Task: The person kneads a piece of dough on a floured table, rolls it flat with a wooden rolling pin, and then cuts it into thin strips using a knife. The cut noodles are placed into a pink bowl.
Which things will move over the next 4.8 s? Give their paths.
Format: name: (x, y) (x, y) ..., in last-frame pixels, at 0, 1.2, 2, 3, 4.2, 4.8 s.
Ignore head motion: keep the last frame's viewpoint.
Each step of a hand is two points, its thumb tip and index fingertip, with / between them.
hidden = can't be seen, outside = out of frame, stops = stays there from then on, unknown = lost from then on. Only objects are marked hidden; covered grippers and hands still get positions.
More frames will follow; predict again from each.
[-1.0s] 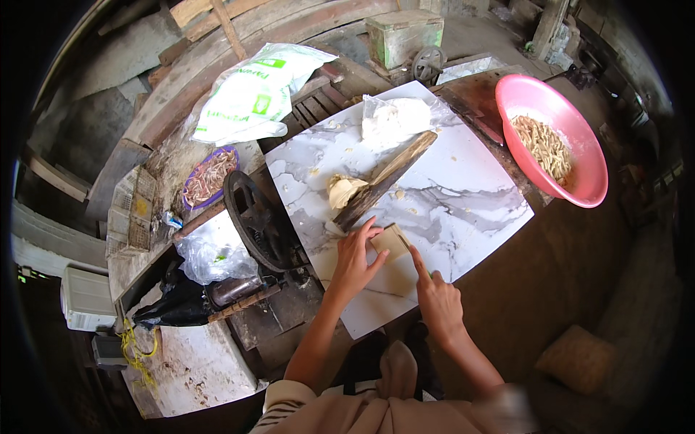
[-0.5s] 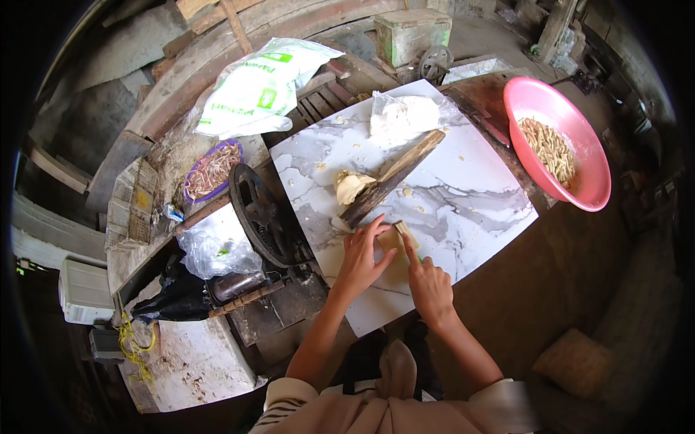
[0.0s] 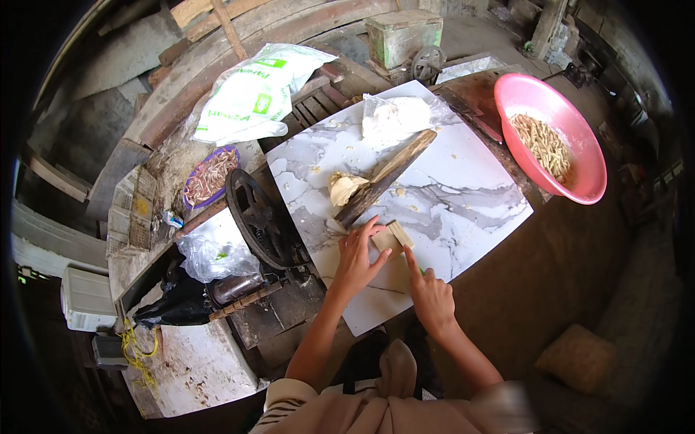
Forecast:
green-handled knife: (414, 258) (405, 255) (418, 276) (400, 257) stops
right hand: (421, 286)/(411, 246) (414, 278)/(402, 236) (428, 303)/(418, 266) (406, 273)/(394, 234) (406, 277)/(396, 241) (409, 280)/(396, 240)

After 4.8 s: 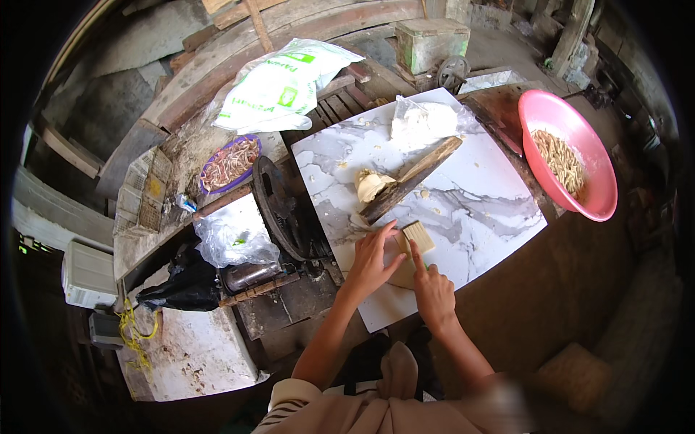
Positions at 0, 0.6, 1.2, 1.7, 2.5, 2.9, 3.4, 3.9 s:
green-handled knife: (417, 258) (427, 278) (415, 262) (413, 262) (457, 268) (443, 200) (461, 213) (461, 213)
left hand: (402, 256)/(393, 221) (400, 257)/(394, 222) (395, 256)/(389, 223) (396, 265)/(389, 231) (401, 256)/(395, 227) (406, 238)/(403, 220) (407, 235)/(409, 225) (413, 233)/(409, 226)
right hand: (425, 281)/(417, 240) (434, 304)/(428, 265) (418, 278)/(413, 242) (417, 281)/(413, 240) (461, 283)/(461, 256) (448, 214)/(444, 193) (424, 224)/(417, 218) (419, 229)/(418, 223)

